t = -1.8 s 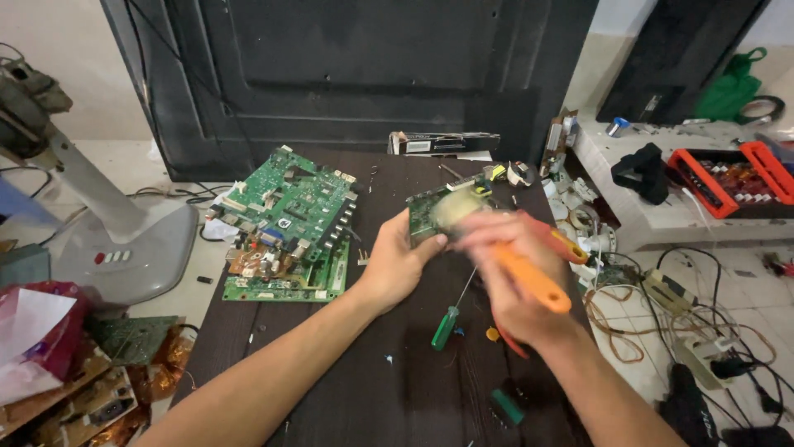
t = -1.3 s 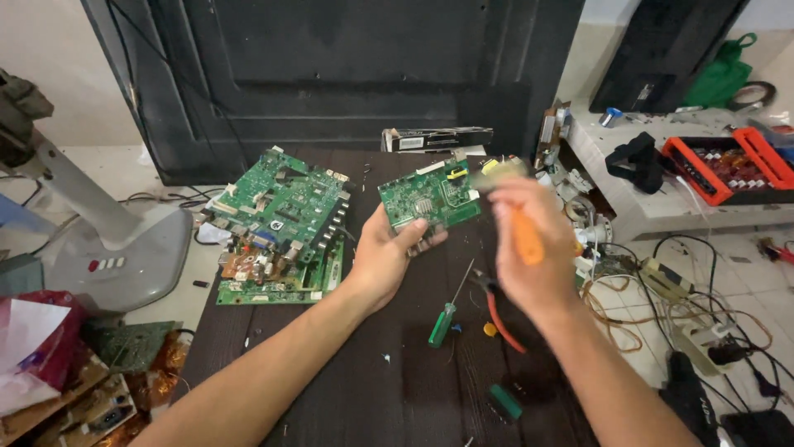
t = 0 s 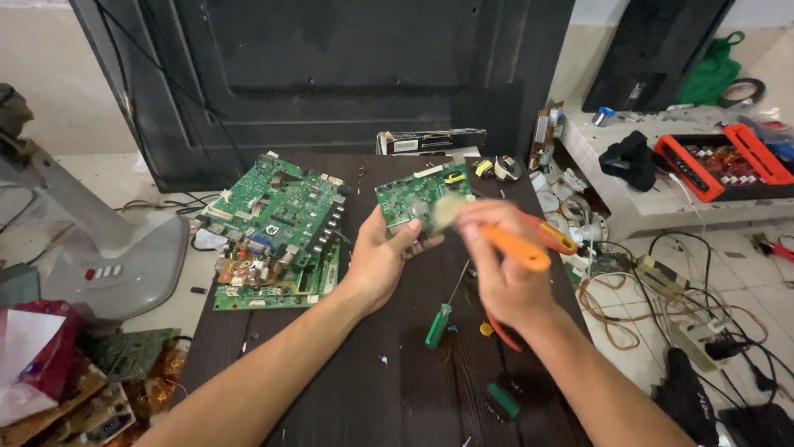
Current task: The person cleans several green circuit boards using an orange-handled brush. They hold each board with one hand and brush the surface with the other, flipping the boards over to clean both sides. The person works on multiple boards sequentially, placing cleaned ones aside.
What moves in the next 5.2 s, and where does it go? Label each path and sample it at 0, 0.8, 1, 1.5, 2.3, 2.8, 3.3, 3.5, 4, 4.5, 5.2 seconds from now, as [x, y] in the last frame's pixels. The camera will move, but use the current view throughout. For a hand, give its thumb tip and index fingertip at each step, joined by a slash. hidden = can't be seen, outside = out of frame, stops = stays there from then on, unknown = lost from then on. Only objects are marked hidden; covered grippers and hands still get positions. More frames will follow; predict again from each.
small green circuit board: [423, 196] [431, 204] [429, 204] [426, 200] [434, 201] [429, 201] [432, 224] [440, 218] [426, 202] [428, 199] [425, 207]
orange-handled brush: [491, 235] [439, 287] [485, 247] [471, 247] [474, 257] [491, 222] [478, 217] [473, 222] [410, 172] [411, 166] [407, 172]
left hand: [420, 220]/[418, 199] [417, 221]/[414, 205] [420, 216]/[420, 203] [421, 219]/[422, 208] [429, 218]/[428, 208] [431, 218]/[433, 210] [449, 246]/[450, 206] [440, 236]/[446, 212] [429, 212]/[425, 212] stops
right hand: [467, 230]/[460, 232] [424, 267]/[418, 268] [454, 239]/[444, 238] [443, 246]/[434, 246] [446, 249]/[439, 247] [465, 220]/[462, 213] [445, 229]/[450, 210] [453, 228]/[469, 196] [512, 379]/[502, 351] outside outside

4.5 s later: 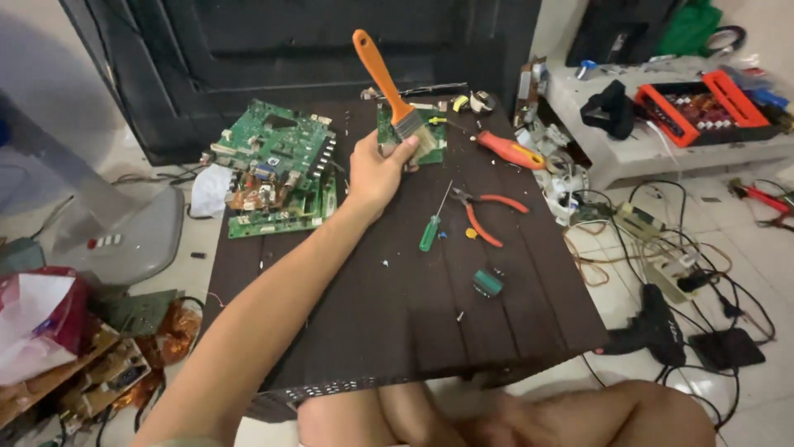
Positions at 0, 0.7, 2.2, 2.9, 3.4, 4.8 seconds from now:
small green circuit board: [411, 132] [408, 137] [411, 141] [380, 139] [404, 138] [392, 128]
orange-handled brush: [393, 99] [390, 104] [385, 106] [389, 103] [458, 144] [445, 158]
left hand: [414, 142]/[409, 144] [414, 144]/[409, 149] [413, 144]/[411, 144] [410, 157]/[405, 164] [427, 172]/[413, 147] [381, 137]/[389, 132]
right hand: [491, 381]/[487, 389] [434, 391]/[440, 393] [457, 407]/[465, 387] [383, 146]/[401, 104] [411, 141]/[424, 121] [417, 144]/[411, 134]

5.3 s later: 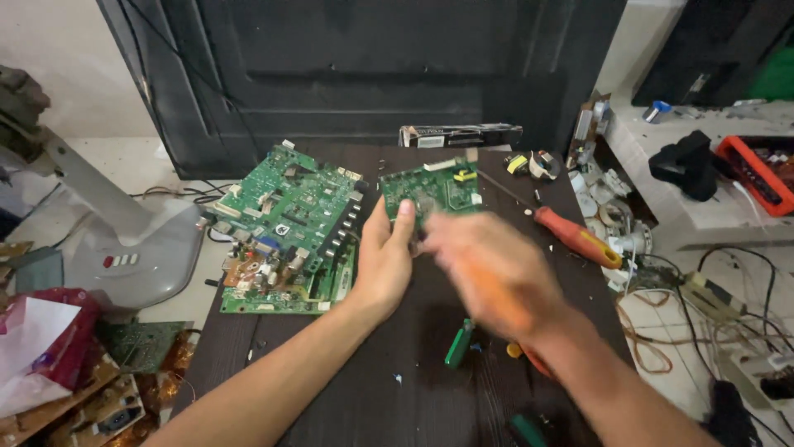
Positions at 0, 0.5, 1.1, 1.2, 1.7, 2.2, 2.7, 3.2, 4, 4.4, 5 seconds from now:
small green circuit board: [431, 191] [425, 192] [428, 193] [433, 198] [429, 200] [419, 190] [415, 180] [412, 177] [416, 184] stops
orange-handled brush: [474, 269] [474, 271] [481, 273] [482, 273] [489, 246] [480, 253] [500, 243] [514, 225] [512, 234] [508, 237] [516, 234]
left hand: [401, 205]/[411, 192] [390, 214]/[399, 202] [392, 209]/[409, 197] [393, 211]/[408, 200] [397, 211]/[400, 191] [415, 211]/[385, 174] [431, 218]/[384, 160] [430, 224]/[408, 183] [454, 232]/[428, 203] stops
right hand: [440, 255]/[423, 252] [426, 257]/[417, 252] [440, 249]/[429, 248] [440, 255]/[428, 256] [455, 246]/[448, 244] [439, 240]/[443, 235] [456, 229]/[456, 222] [474, 217]/[480, 212] [462, 242]/[483, 263] [460, 241]/[485, 260] [474, 217]/[474, 262]

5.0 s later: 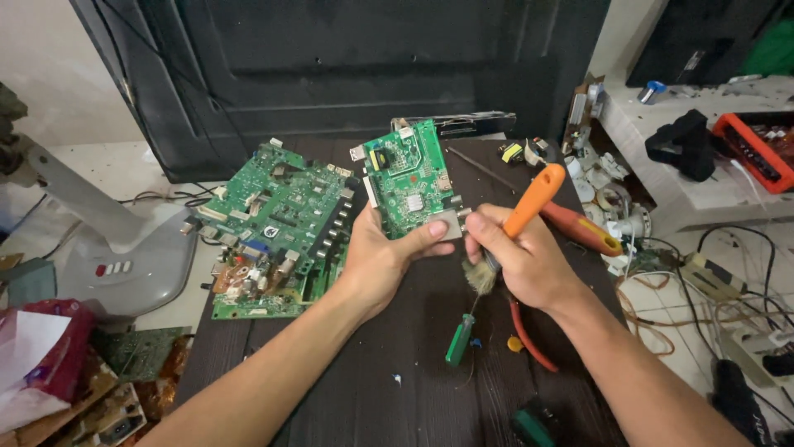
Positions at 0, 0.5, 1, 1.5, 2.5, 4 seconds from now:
small green circuit board: [407, 179] [407, 182] [409, 183] [410, 184] [417, 189] [453, 215]
orange-handled brush: [512, 227] [470, 201] [466, 244] stops
red-handled cutting pliers: [527, 328] [527, 328] [527, 328] [527, 328] [517, 319] [537, 189]
left hand: [444, 224]/[423, 201] [444, 224]/[424, 198] [442, 221]/[424, 197] [443, 218]/[424, 195] [445, 228]/[431, 199] [472, 239]/[449, 239]
right hand: [468, 210]/[470, 256] [478, 213]/[482, 181] [518, 207]/[518, 189] [514, 228]/[511, 223] [512, 301]/[543, 297] [548, 181]/[542, 168]

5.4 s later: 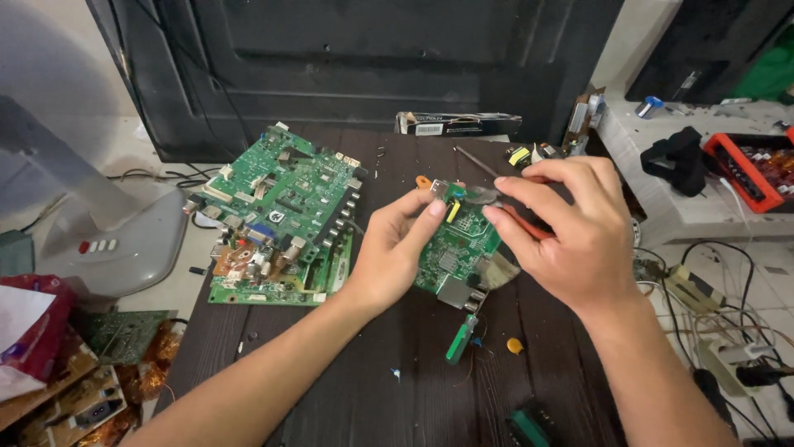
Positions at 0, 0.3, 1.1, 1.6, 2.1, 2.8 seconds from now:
small green circuit board: [460, 246] [461, 248] [471, 252] [470, 254] [464, 246] [436, 224]
red-handled cutting pliers: [509, 214] [513, 215] [533, 212] [532, 211] [537, 212] hidden
left hand: [441, 205]/[463, 199] [457, 221]/[467, 202] [471, 239]/[472, 183] [468, 233]/[469, 183] [464, 228]/[450, 188] [414, 190]/[419, 193]
right hand: [486, 202]/[502, 183] [490, 203]/[505, 187] [510, 191]/[522, 190] [525, 165]/[532, 195] [515, 184]/[528, 195] [501, 206]/[507, 210]

